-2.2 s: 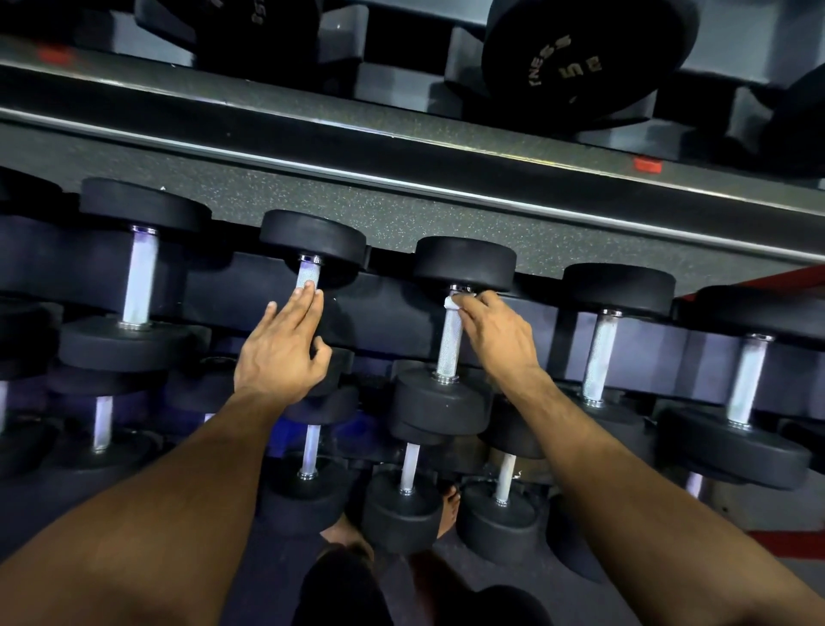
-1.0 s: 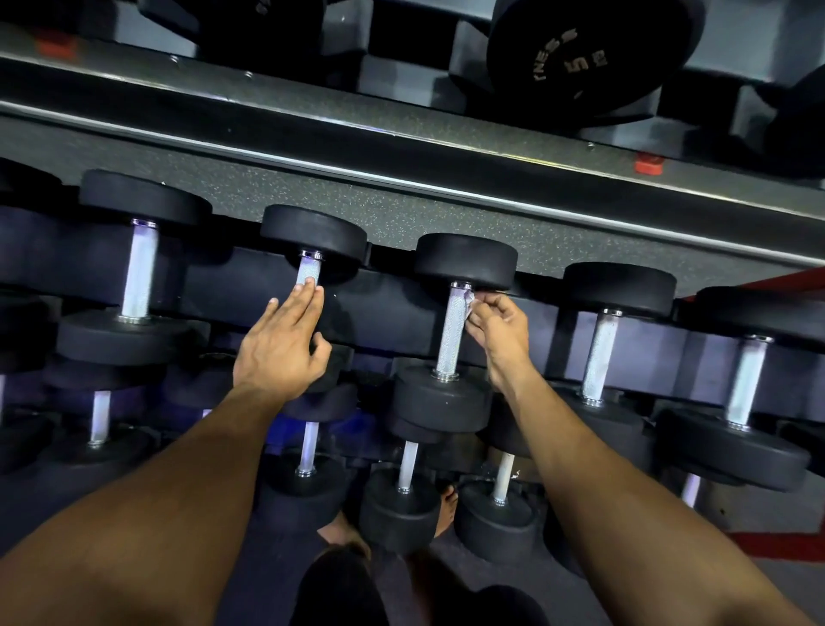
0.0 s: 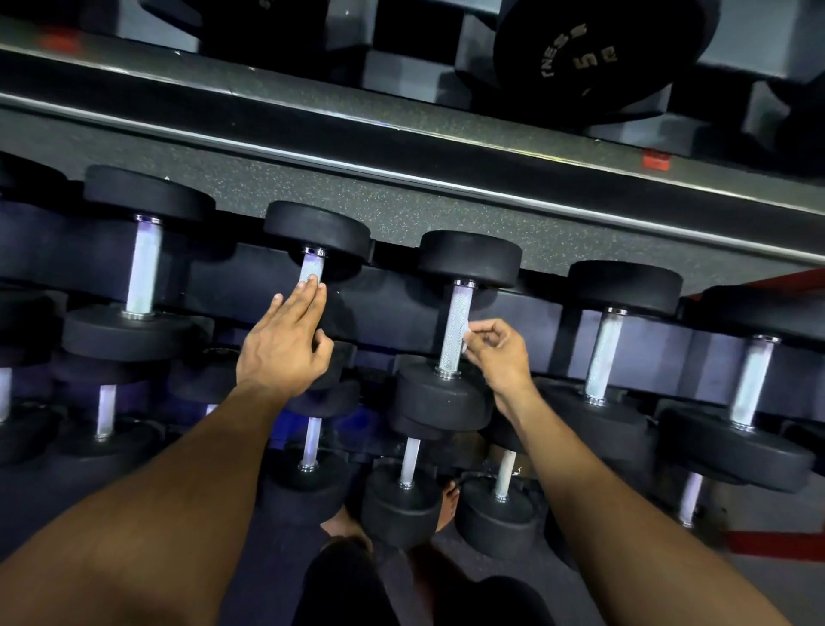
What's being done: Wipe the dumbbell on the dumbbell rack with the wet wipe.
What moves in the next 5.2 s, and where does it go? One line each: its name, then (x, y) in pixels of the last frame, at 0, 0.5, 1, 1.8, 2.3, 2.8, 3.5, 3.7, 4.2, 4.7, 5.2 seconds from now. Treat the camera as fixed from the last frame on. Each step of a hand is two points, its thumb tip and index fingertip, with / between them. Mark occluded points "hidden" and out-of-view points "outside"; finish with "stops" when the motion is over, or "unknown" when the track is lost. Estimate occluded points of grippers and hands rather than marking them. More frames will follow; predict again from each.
small white wet wipe: (465, 339) (432, 316) hidden hidden (482, 326) (440, 341) (448, 307) (443, 347) (459, 358) (343, 427) (234, 427)
left hand: (317, 335)/(316, 291) (315, 336)/(314, 293) (314, 334)/(313, 293) (313, 333)/(312, 292) (315, 334)/(314, 292) (314, 334)/(314, 289) (315, 334)/(315, 291) (316, 335)/(315, 291) (317, 339)/(313, 294) (150, 364)/(155, 315) (81, 323)/(95, 274)
right hand: (465, 336)/(467, 334) (449, 320)/(436, 317) (441, 354)/(440, 356) (443, 362)/(439, 367) (489, 326)/(481, 310) (465, 333)/(439, 334) (462, 323)/(449, 307) (458, 351)/(445, 348) (463, 366)/(455, 347) (346, 425)/(326, 410) (239, 433)/(213, 417)

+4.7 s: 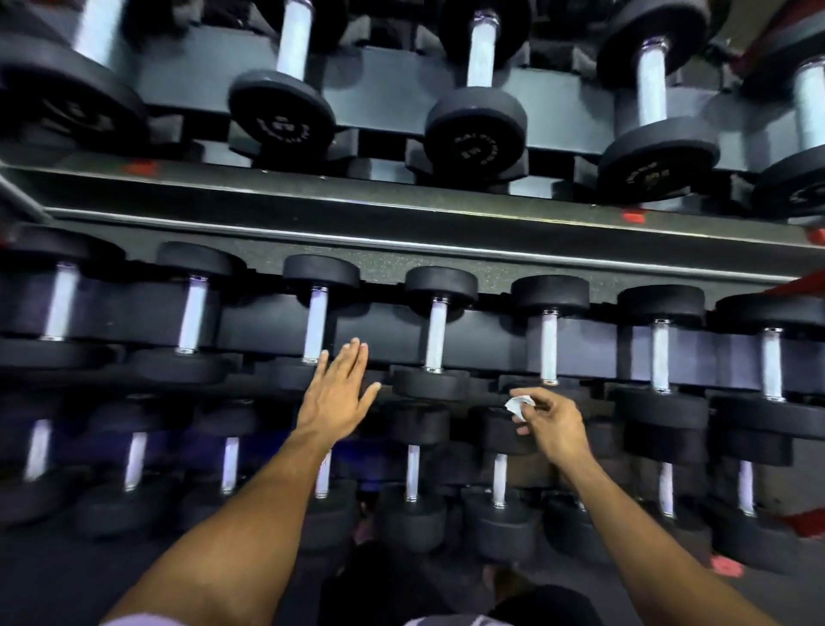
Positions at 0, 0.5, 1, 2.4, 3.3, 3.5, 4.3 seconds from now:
small white wet wipe: (520, 408) (458, 410) (455, 361) (432, 341) (433, 359) (451, 325) (445, 339)
left hand: (369, 382)/(352, 352) (325, 356)/(314, 326) (344, 340)/(326, 309) (337, 343)/(325, 314) stops
right hand: (518, 408)/(507, 396) (459, 415)/(444, 404) (456, 367)/(446, 353) (433, 340)/(430, 336) (432, 364)/(428, 357) (450, 327)/(449, 322) (446, 343)/(441, 336)

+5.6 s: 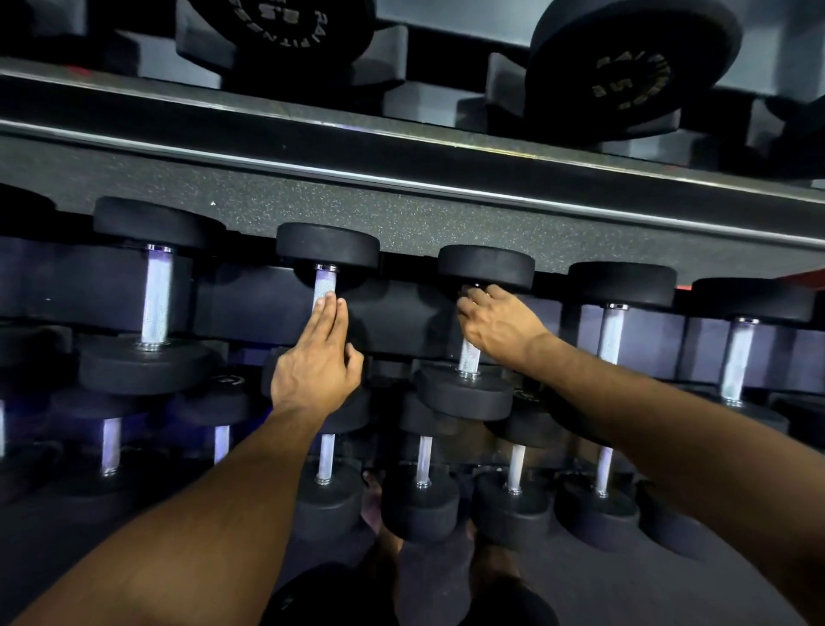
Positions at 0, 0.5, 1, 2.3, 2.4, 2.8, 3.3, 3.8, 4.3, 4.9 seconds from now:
small white wet wipe: hidden hidden hidden (481, 358) (483, 345) (481, 348) (479, 351) (483, 362) (437, 446) (298, 490)
left hand: (347, 346)/(337, 300) (347, 347)/(338, 301) (347, 347)/(338, 303) (350, 348)/(346, 306) (350, 348)/(345, 306) (349, 349)/(345, 305) (351, 348)/(347, 306) (347, 351)/(344, 308) (291, 402)/(281, 341) (53, 445)/(70, 364)
right hand: (477, 328)/(483, 334) (469, 338)/(472, 342) (481, 361)/(474, 365) (488, 358)/(464, 348) (487, 347)/(464, 335) (484, 308)/(467, 297) (477, 343)/(459, 345) (493, 356)/(480, 353) (443, 460)/(435, 441) (303, 494)/(283, 488)

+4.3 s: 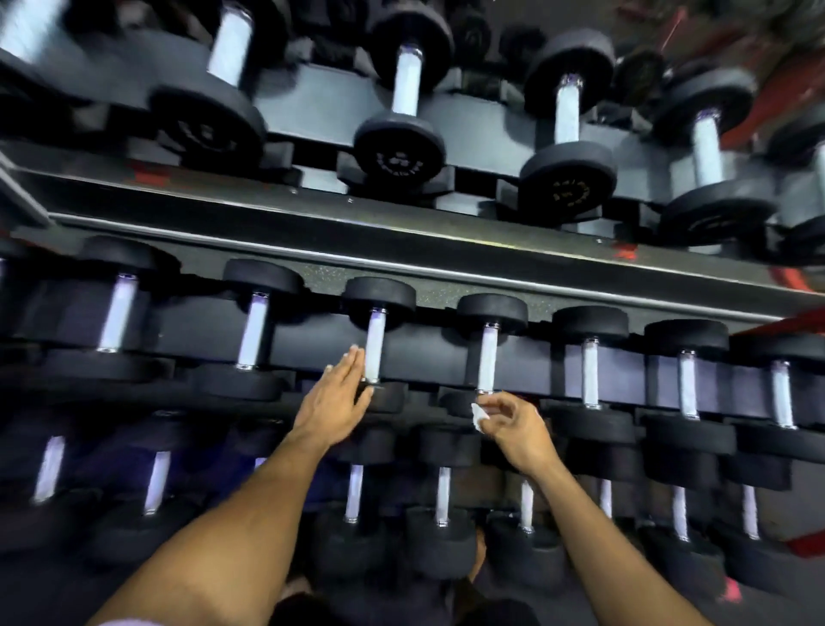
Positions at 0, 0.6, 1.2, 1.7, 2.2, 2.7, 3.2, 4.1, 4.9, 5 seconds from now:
small white wet wipe: (478, 416) (391, 433) (388, 359) (379, 314) (379, 320) (364, 350) (370, 326) (381, 339) (378, 364) (378, 357)
left hand: (373, 389)/(358, 354) (231, 401)/(227, 359) (265, 344)/(255, 319) (261, 347)/(257, 322) (263, 350)/(260, 324) stops
right hand: (482, 427)/(477, 411) (393, 439)/(384, 430) (390, 369)/(383, 360) (378, 316)/(378, 313) (380, 319)/(380, 315) (365, 359)/(361, 355) (369, 328)/(369, 322) (382, 337)/(380, 333) (379, 369)/(377, 361) (379, 362)/(378, 354)

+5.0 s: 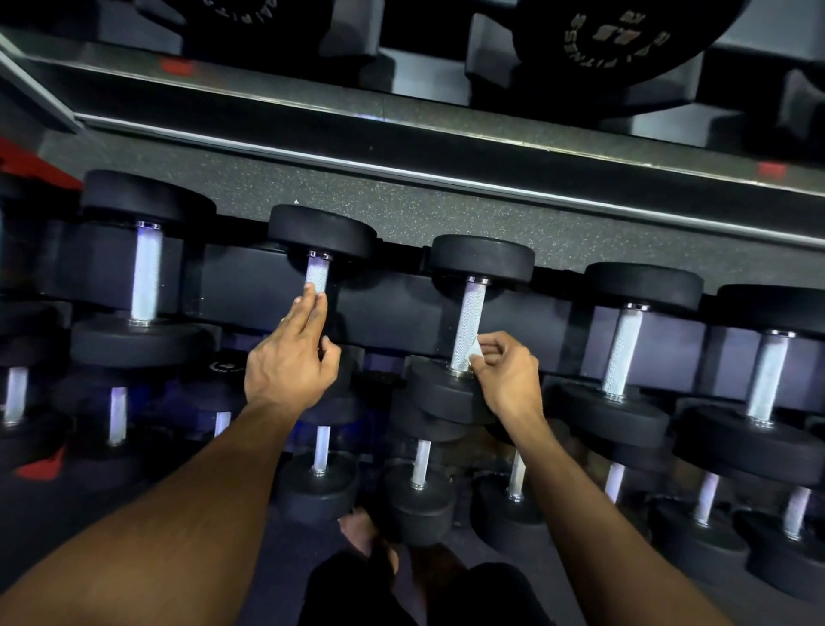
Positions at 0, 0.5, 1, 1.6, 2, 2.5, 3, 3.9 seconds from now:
small white wet wipe: (474, 350) (480, 330) (447, 307) hidden hidden hidden (499, 347) hidden
right hand: (476, 357)/(475, 345) (484, 336)/(472, 328) (463, 322)/(450, 310) (444, 353)/(444, 351) (469, 317)/(476, 328) (456, 369)/(457, 374) (513, 350)/(501, 332) (481, 303)/(447, 343)

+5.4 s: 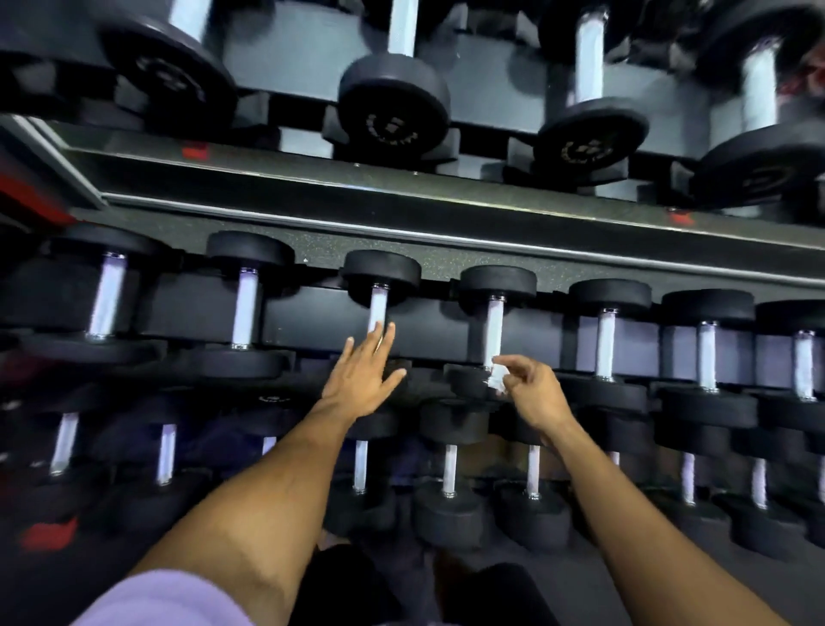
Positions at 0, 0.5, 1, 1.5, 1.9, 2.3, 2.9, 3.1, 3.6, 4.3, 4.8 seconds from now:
small white wet wipe: (498, 378) (419, 413) (401, 434) (388, 467) (413, 499) (395, 468) (376, 421) (382, 404) (385, 340) (381, 302) (376, 299)
left hand: (400, 370)/(386, 324) (360, 406)/(360, 375) (396, 446)/(400, 402) (399, 481)/(396, 423) (409, 499)/(415, 483) (387, 471)/(375, 444) (305, 399)/(301, 365) (269, 369)/(251, 317) (267, 323)/(246, 284) stops
right hand: (512, 382)/(496, 364) (415, 413)/(424, 400) (397, 443)/(400, 429) (404, 493)/(403, 485) (423, 501)/(431, 486) (414, 456)/(408, 447) (395, 420)/(394, 418) (401, 408)/(393, 397) (394, 342)/(396, 345) (383, 313)/(383, 308) (378, 301)/(376, 296)

